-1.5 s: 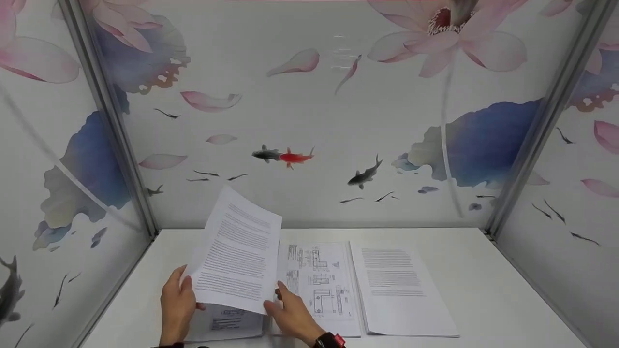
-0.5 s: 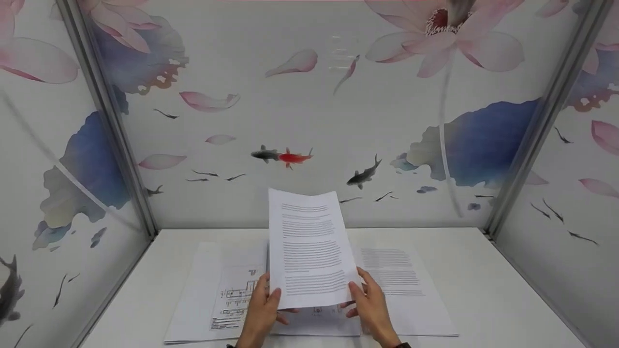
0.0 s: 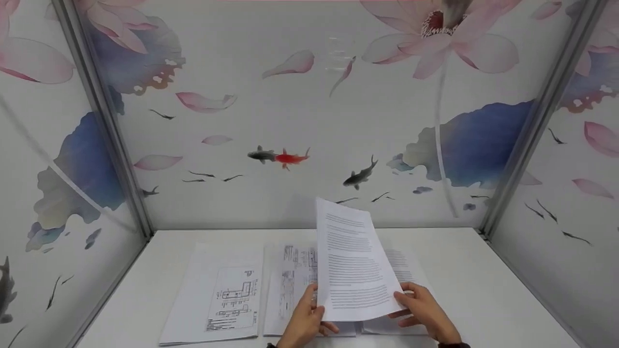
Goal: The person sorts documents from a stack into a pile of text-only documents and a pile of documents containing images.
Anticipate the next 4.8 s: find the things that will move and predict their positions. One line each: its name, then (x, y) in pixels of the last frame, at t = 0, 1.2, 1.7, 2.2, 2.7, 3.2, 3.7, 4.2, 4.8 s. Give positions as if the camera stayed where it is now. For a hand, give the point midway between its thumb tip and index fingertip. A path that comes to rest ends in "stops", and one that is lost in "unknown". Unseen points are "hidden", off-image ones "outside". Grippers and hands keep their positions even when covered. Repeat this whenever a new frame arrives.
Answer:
printed text sheet: (355, 261) (397, 287) stops
left hand: (326, 294) (370, 311) (369, 316) (368, 321) (365, 319) (332, 308) (290, 304) (267, 296) unknown
right hand: (396, 291) (446, 307) (445, 308) (441, 309) (440, 306) (393, 297) (317, 312) (274, 320) (252, 328)

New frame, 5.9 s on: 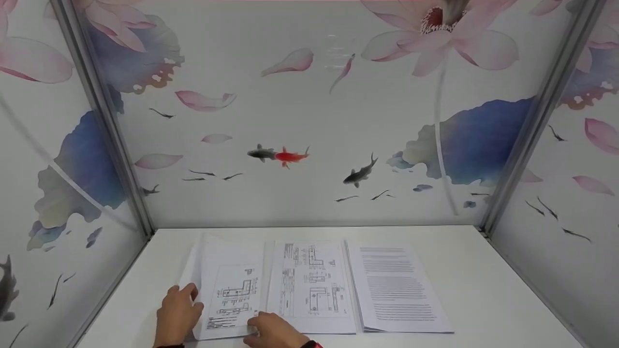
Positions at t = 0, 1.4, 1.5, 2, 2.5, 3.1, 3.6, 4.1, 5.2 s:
sheet with small technical drawing: (224, 286) (233, 246) (241, 246) (267, 254) (285, 256) (307, 265) (312, 283) stops
left hand: (204, 302) (193, 267) (200, 267) (236, 275) (255, 282) (272, 290) (281, 300) (278, 311) (275, 321)
right hand: (250, 336) (273, 287) (278, 283) (306, 280) (325, 282) (345, 288) (353, 300) (352, 302) (339, 303)

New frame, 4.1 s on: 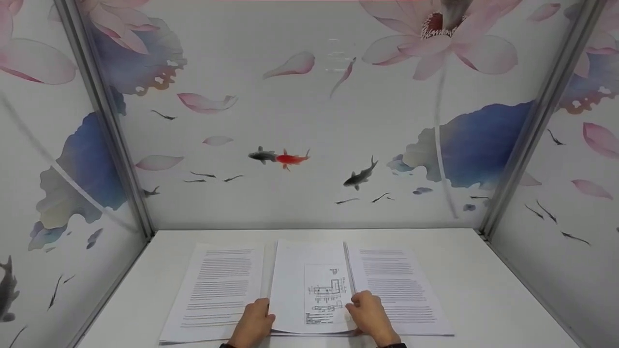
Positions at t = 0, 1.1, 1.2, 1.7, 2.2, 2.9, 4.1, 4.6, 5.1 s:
printed text sheet: (218, 290) (218, 290) (218, 290) (218, 290) (218, 290) (218, 290) (218, 289) (232, 287) (233, 285)
left hand: (278, 313) (275, 323) (277, 324) (275, 316) (247, 301) (192, 314) (191, 304) (217, 297) (211, 290)
right hand: (352, 304) (339, 306) (337, 306) (335, 305) (290, 324) (253, 322) stops

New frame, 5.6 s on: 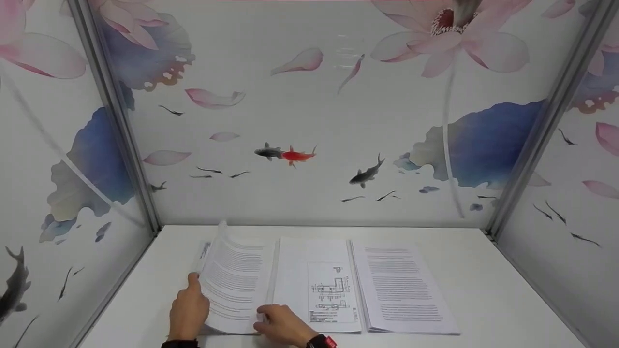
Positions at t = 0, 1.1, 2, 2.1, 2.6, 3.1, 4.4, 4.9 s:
printed text sheet: (235, 280) (277, 244) (311, 246) (314, 248) (338, 251) (362, 264) (400, 282) (399, 282)
left hand: (205, 281) (242, 263) (277, 270) (283, 273) (309, 286) (340, 297) (377, 301) (376, 317)
right hand: (260, 319) (320, 271) (348, 274) (352, 274) (379, 277) (408, 280) (450, 295) (450, 300)

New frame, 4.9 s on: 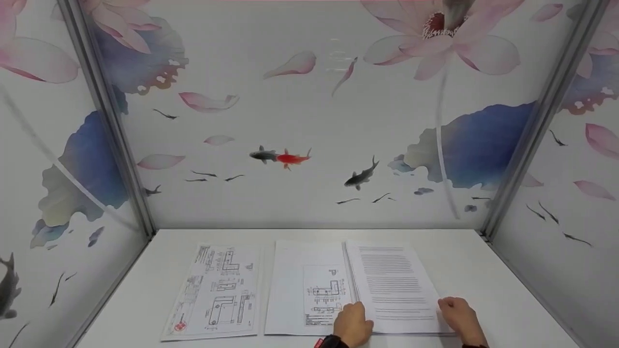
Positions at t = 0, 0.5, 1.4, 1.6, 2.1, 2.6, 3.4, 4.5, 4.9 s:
left hand: (371, 319) (367, 324) (335, 312) (317, 310) (280, 306) (246, 301) (193, 318) (207, 299) (195, 288)
right hand: (445, 301) (441, 300) (419, 291) (401, 291) (349, 297) (298, 310) (250, 334) stops

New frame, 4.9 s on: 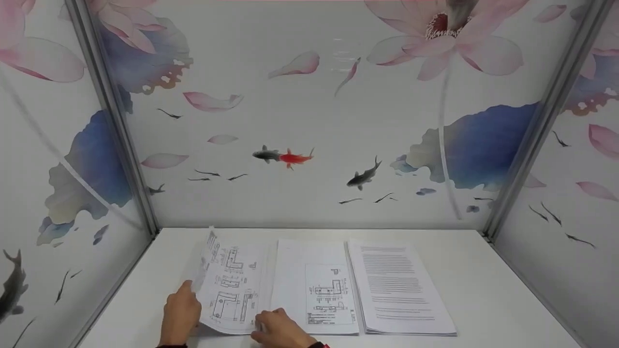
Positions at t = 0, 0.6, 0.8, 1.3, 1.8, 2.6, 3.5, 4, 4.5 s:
technical drawing sheet with red stamp: (229, 282) (226, 253) (233, 247) (276, 247) (305, 263) (314, 285) stops
left hand: (198, 286) (192, 268) (199, 266) (244, 269) (278, 285) (286, 305) (277, 314) (274, 313) (252, 303)
right hand: (257, 332) (265, 305) (273, 294) (316, 276) (344, 279) (353, 305) (354, 311) (346, 305) (303, 317)

